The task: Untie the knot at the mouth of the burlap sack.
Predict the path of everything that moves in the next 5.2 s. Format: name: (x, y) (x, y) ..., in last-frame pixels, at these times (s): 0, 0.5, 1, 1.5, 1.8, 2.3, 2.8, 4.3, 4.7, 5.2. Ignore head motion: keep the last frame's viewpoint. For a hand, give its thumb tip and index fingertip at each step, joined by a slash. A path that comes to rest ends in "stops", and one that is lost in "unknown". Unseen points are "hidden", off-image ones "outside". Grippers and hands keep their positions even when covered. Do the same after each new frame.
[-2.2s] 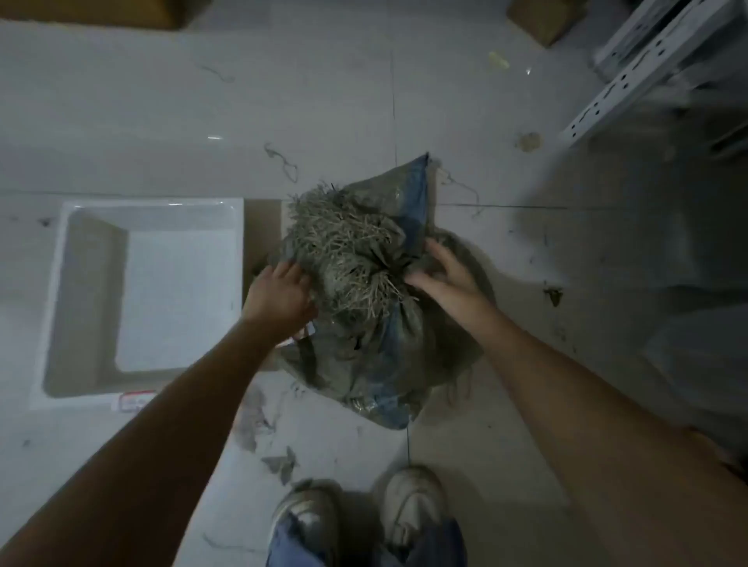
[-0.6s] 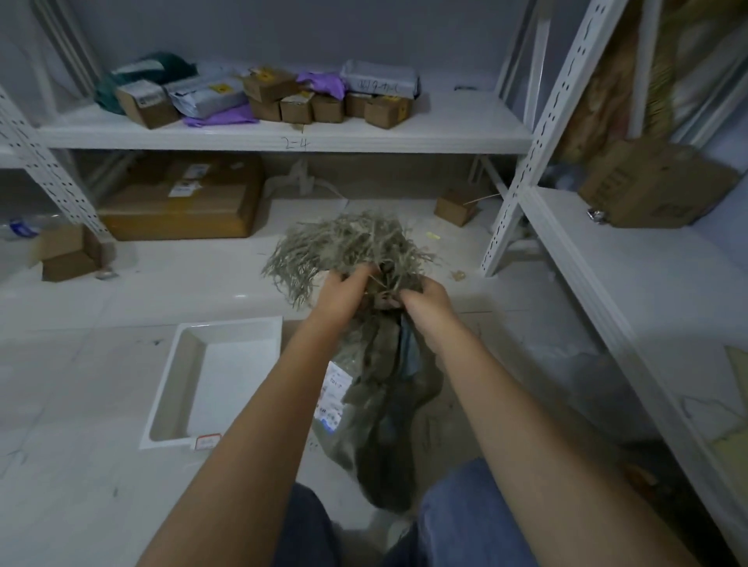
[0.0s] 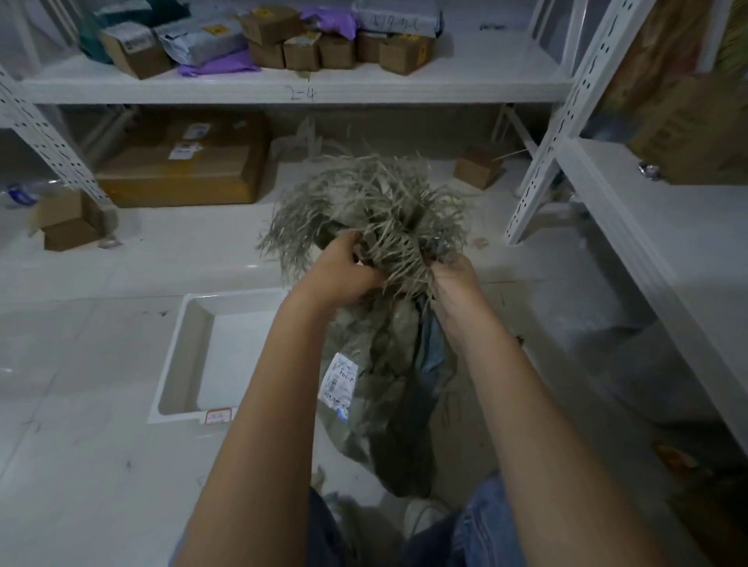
gray-green woven sack with blue stripe: (380, 345) (387, 335) (386, 349) (390, 330) (391, 350) (384, 345) (393, 340) (406, 331) (422, 328) (421, 329)
thin white tie cord: hidden hidden hidden (415, 261) (413, 258) (410, 257) (416, 263) (421, 258) (431, 243) (423, 251)
left hand: (392, 269)/(387, 245) (397, 240)/(365, 217) (387, 230)/(359, 232) (394, 223)/(384, 226) (412, 256)/(395, 200) (392, 242)/(356, 205) (389, 226)/(358, 201) (414, 264)/(415, 255) (427, 249)/(427, 234) (420, 251)/(415, 254)
right hand: (413, 259)/(416, 254) (438, 214)/(413, 221) (359, 293)/(392, 259) (407, 263)/(402, 252) (415, 261)/(415, 246) (440, 241)/(439, 238) (410, 266)/(408, 257) (427, 256)/(424, 256) (437, 239)/(431, 238) (427, 248)/(426, 243)

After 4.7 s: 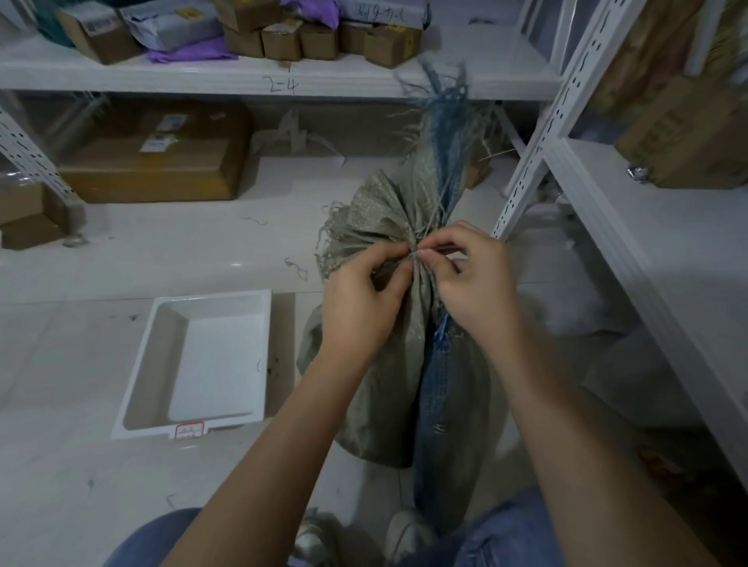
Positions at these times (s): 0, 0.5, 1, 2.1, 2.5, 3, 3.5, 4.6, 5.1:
gray-green woven sack with blue stripe: (403, 345) (402, 347) (403, 345) (404, 345) (410, 346) (410, 339) (399, 331) (392, 400) (378, 386)
thin white tie cord: (414, 253) (405, 261) (408, 254) (406, 252) (410, 257) (406, 249) (392, 228) (390, 379) (372, 341)
left hand: (409, 259)/(409, 242) (401, 262)/(396, 264) (393, 255)/(396, 251) (396, 249)/(399, 244) (401, 255)/(406, 256) (393, 251)/(398, 255) (378, 240)/(385, 247) (381, 381)/(385, 382) (362, 344)/(367, 344)
right hand: (421, 247)/(414, 246) (410, 257)/(408, 253) (417, 254)/(414, 244) (413, 255)/(415, 246) (409, 259)/(407, 250) (415, 262)/(416, 255) (430, 250)/(435, 243) (387, 380)/(389, 380) (385, 359)/(389, 353)

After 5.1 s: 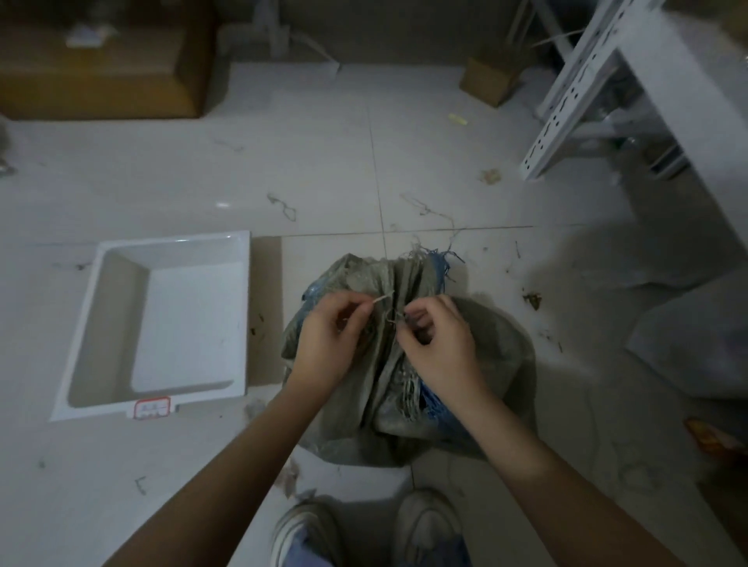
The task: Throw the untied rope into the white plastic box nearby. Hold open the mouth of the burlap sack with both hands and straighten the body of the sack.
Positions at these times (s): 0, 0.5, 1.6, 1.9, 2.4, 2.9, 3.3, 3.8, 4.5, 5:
gray-green woven sack with blue stripe: (395, 368) (395, 368) (395, 368) (395, 368) (395, 368) (395, 368) (386, 367) (390, 354) (401, 362) (372, 324)
thin white tie cord: (381, 299) (327, 270) (193, 309) (190, 340) hidden hidden hidden hidden hidden hidden
left hand: (368, 304)/(376, 305) (301, 213)/(306, 219) (163, 306)/(171, 304) (178, 347)/(189, 356) (180, 380)/(182, 376) (190, 339)/(185, 344) (330, 259)/(320, 270) (350, 230)/(359, 263) (373, 318)/(362, 286) (382, 155)/(254, 42)
right hand: (399, 323)/(404, 315) (352, 267)/(325, 297) (198, 294)/(204, 296) (200, 344)/(193, 350) (214, 354)/(213, 353) (207, 316)/(209, 317) (424, 230)/(426, 244) (394, 236)/(389, 251) (504, 287)/(500, 290) (530, 253)/(508, 230)

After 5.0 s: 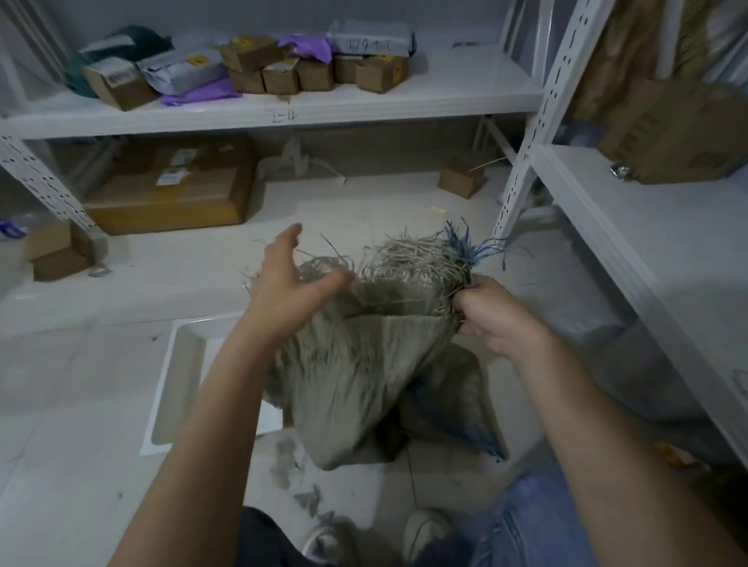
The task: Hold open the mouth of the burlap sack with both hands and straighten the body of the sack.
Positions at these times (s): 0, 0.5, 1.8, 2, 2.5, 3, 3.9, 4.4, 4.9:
gray-green woven sack with blue stripe: (368, 357) (382, 365) (380, 286) (386, 293) (386, 343) (394, 358) (389, 381) (392, 378) (390, 408)
left hand: (357, 266)/(303, 221) (390, 311)/(369, 328) (270, 242)/(278, 245) (253, 245)/(260, 253) (260, 304)/(252, 317) (396, 354)/(389, 291) (384, 324)/(374, 314) (338, 304)/(341, 317) (379, 362)/(358, 334)
right hand: (446, 304)/(428, 292) (451, 274)/(442, 291) (504, 242)/(487, 228) (527, 260)/(504, 250) (522, 291)/(511, 301) (476, 303)/(485, 320) (455, 337)/(457, 322) (474, 317)/(460, 323) (459, 348)/(456, 363)

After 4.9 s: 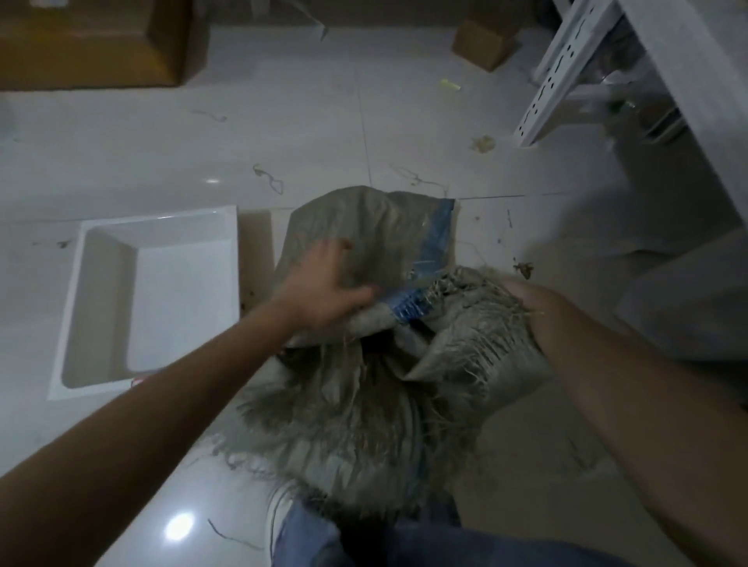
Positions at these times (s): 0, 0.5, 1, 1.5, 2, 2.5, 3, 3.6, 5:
gray-green woven sack with blue stripe: (380, 345) (379, 346) (379, 337) (379, 300) (389, 337) (377, 335) (376, 294) (381, 349) (390, 327)
left hand: (370, 292)/(340, 251) (371, 269)/(370, 242) (344, 258)/(339, 250) (277, 233)/(289, 240) (404, 334)/(397, 258) (367, 273)/(346, 269) (251, 209)/(267, 227) (359, 312)/(337, 250) (370, 305)/(365, 285)
right hand: (479, 276)/(471, 293) (423, 264)/(461, 260) (441, 308)/(465, 291) (494, 224)/(485, 226) (441, 254)/(443, 256) (430, 342)/(469, 320) (497, 257)/(484, 257) (413, 296)/(466, 279) (398, 310)/(392, 315)

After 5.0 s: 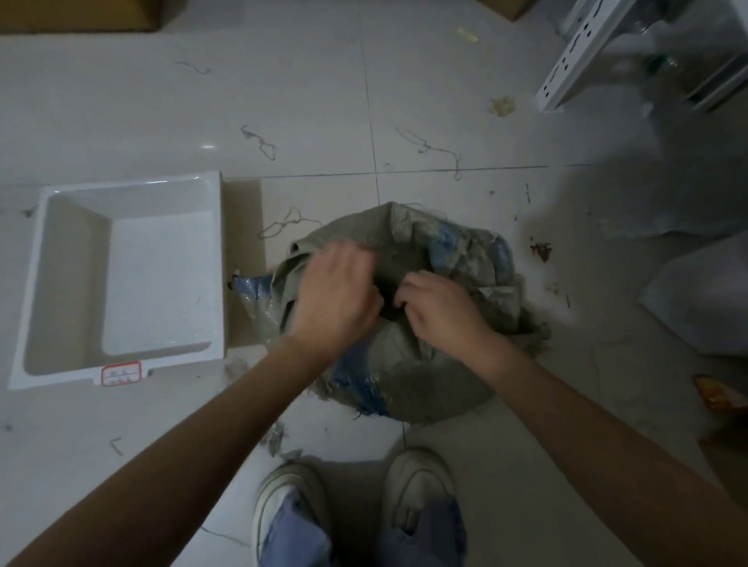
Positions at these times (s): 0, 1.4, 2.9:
gray-green woven sack with blue stripe: (392, 316) (395, 304) (392, 291)
left hand: (369, 290)/(364, 267) (343, 335)/(338, 297) (343, 332)/(349, 277)
right hand: (401, 297)/(394, 301) (443, 284)/(439, 259) (421, 294)/(424, 249)

